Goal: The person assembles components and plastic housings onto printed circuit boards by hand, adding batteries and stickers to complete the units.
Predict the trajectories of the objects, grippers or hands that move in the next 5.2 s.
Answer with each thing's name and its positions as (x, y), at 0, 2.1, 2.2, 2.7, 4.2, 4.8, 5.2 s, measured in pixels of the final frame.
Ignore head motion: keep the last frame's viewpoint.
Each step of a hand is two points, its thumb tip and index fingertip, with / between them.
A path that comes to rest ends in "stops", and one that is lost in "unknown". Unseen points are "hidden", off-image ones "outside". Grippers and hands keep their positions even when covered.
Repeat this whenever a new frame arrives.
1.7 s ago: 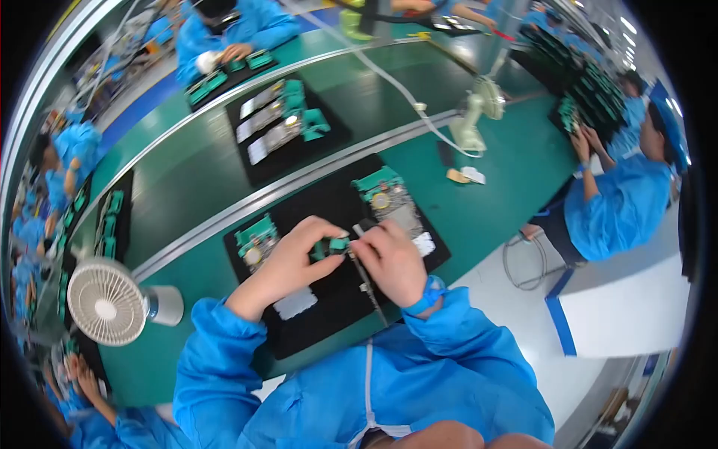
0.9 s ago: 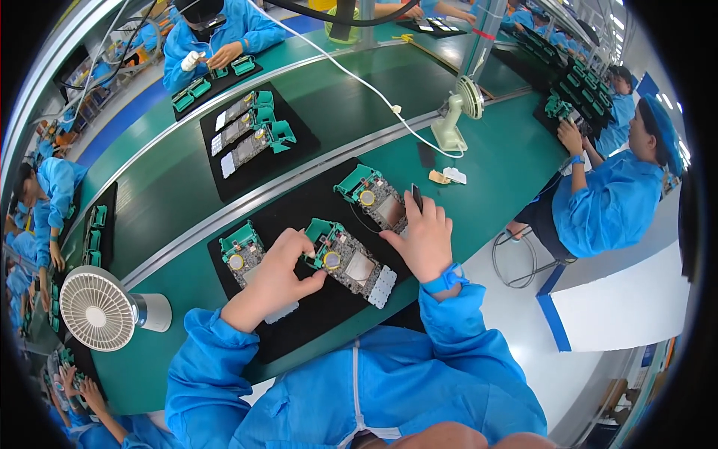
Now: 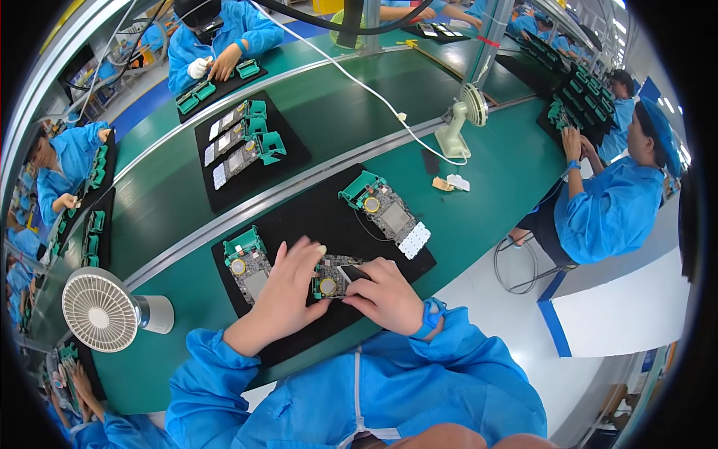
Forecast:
circuit board with green housing: (339, 278) (330, 264) (330, 263) (324, 260) (327, 257) stops
small black pressing tool: (353, 273) (345, 256) (344, 254) (336, 251) (345, 284) (342, 284) (343, 278)
left hand: (322, 299)/(318, 252) (324, 299)/(318, 302) (324, 299)/(318, 301) (325, 297)/(318, 297) (321, 295)/(317, 294) (320, 294)/(316, 295) (322, 291)/(318, 289)
right hand: (349, 306)/(351, 295) (339, 289)/(341, 281) (339, 287)/(340, 279) (336, 284)/(338, 278) (343, 287)/(331, 272) (338, 283)/(328, 276) (339, 280)/(334, 272)

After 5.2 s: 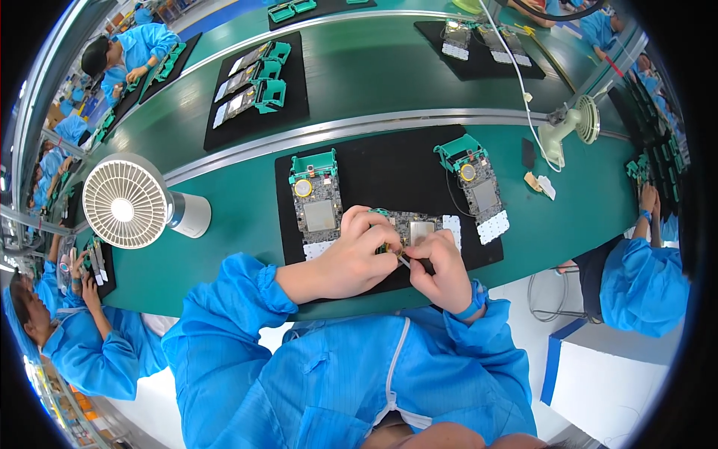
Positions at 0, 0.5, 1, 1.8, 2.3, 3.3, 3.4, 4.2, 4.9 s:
small black pressing tool: (418, 264) (401, 271) (445, 268) (433, 266) (429, 258) (420, 242) (419, 242) (415, 247) (425, 259)
left hand: (390, 268)/(386, 267) (381, 272)/(379, 269) (395, 271)/(391, 266) (389, 273)/(401, 265) (391, 267)/(421, 216) (400, 248)/(409, 230) (401, 248)/(410, 229) stops
right hand: (412, 263)/(412, 255) (396, 272)/(393, 264) (434, 268)/(435, 257) (425, 266)/(425, 253) (458, 225)/(454, 208) (415, 246)/(423, 234) (413, 245)/(421, 233) (409, 246)/(414, 235) (436, 265)/(428, 255)

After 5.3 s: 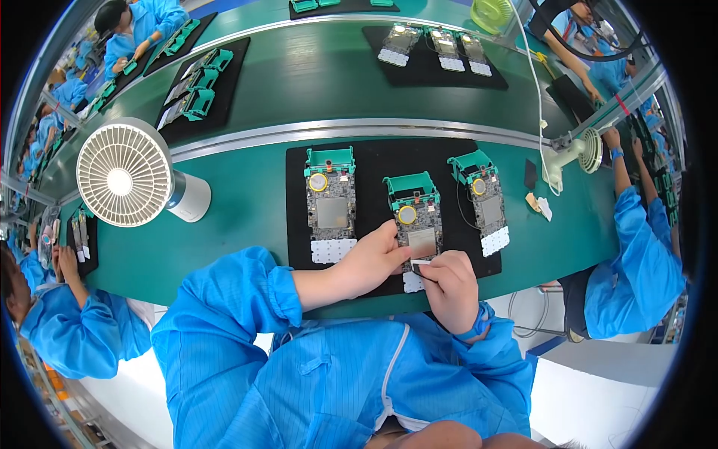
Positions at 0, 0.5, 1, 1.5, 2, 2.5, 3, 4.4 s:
circuit board with green housing: (417, 230) (413, 214) (404, 193) (404, 184) stops
circuit board with green housing: (484, 202) (484, 202) (482, 202) (454, 219) (453, 223) (452, 220) (452, 221) (463, 239)
small black pressing tool: (422, 267) (516, 242) (515, 228) (504, 241) (486, 259) (471, 260) (466, 264) (495, 255)
left hand: (406, 252)/(412, 235) (404, 225)/(404, 209) (411, 275)/(432, 230) (424, 271)/(426, 246) (429, 258)/(426, 246) (434, 254)/(434, 244) (435, 254)/(434, 246) (440, 220)/(472, 202)
right hand: (426, 284)/(423, 270) (507, 247)/(513, 235) (472, 248)/(507, 227) (487, 243)/(502, 241) (481, 264)/(486, 243) (462, 262)/(475, 248) (459, 262)/(469, 249) (487, 260)/(486, 253)

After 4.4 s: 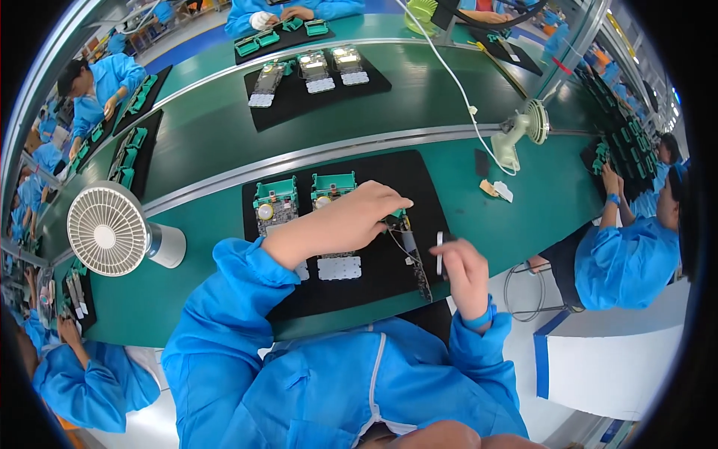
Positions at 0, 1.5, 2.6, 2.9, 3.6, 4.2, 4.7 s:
circuit board with green housing: (408, 244) (413, 246) (409, 246) (407, 242) (422, 251) (413, 245) (420, 248)
small black pressing tool: (444, 253) (453, 218) (415, 218) (413, 212) (436, 248) (429, 244) (439, 243)
left hand: (381, 231)/(409, 206) (386, 234)/(415, 199) (394, 231)/(411, 211) (392, 231)/(391, 205) (404, 272)/(423, 227) (393, 271)/(413, 219) (406, 275)/(417, 231)
right hand: (437, 259)/(435, 253) (447, 222)/(448, 206) (414, 223)/(414, 228) (410, 224)/(412, 228) (420, 278)/(429, 264) (413, 274)/(419, 266) (422, 270)/(427, 263)

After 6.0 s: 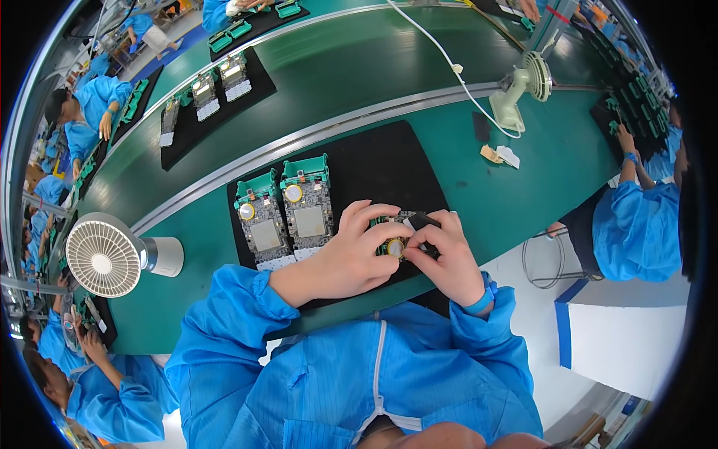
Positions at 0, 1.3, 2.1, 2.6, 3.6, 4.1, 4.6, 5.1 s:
circuit board with green housing: (404, 230) (424, 226) (426, 222) (427, 222) (430, 222) (433, 222) (430, 188) (423, 182)
small black pressing tool: (422, 222) (433, 260) (434, 258) (444, 251) (451, 251) (469, 231) (486, 212) (433, 199)
left hand: (388, 270)/(384, 269) (405, 263)/(398, 261) (409, 260)/(398, 259) (408, 259)/(401, 255) (409, 258)/(424, 249) (419, 254)/(434, 207) (410, 218)/(402, 184) (420, 201)/(424, 196)
right hand: (409, 255)/(415, 248) (424, 255)/(424, 247) (422, 257)/(424, 250) (431, 253)/(437, 243) (440, 249)/(444, 241) (468, 206)/(463, 195) (478, 216)/(478, 196) (426, 200)/(424, 187)

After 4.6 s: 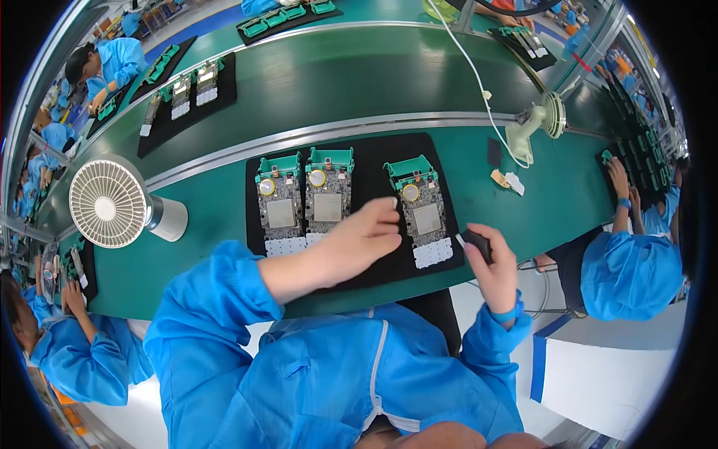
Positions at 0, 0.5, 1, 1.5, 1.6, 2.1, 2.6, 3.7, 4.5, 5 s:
circuit board with green housing: (423, 210) (419, 201) (418, 198) (419, 203) (417, 201) (418, 198) (418, 192) (347, 102) stops
small black pressing tool: (476, 244) (425, 221) (423, 219) (429, 229) (428, 229) (423, 232) (420, 223) (490, 289) (473, 296) (485, 302)
black foam tray: (359, 211) (359, 211) (359, 211) (359, 211) (359, 211) (359, 211) (359, 211) (327, 114) (321, 141) (321, 141)
black foam tray with three circuit boards: (523, 47) (523, 47) (523, 47) (523, 47) (523, 47) (523, 47) (523, 47) (523, 47) (507, 161) (450, 312)
left hand: (397, 237)/(397, 201) (412, 221)/(418, 216) (410, 219)/(417, 220) (412, 217)/(409, 215) (410, 218)/(409, 212) (412, 217)/(411, 210) (412, 215)/(407, 195) (314, 127)/(315, 115) (448, 117)/(440, 116) (340, 286)/(320, 244)
right hand: (467, 247)/(470, 226) (418, 221)/(419, 208) (420, 218)/(422, 205) (435, 235)/(434, 224) (434, 235)/(433, 226) (429, 247)/(426, 233) (434, 232)/(436, 222) (489, 286)/(495, 284) (471, 292)/(478, 290) (484, 299)/(489, 295)

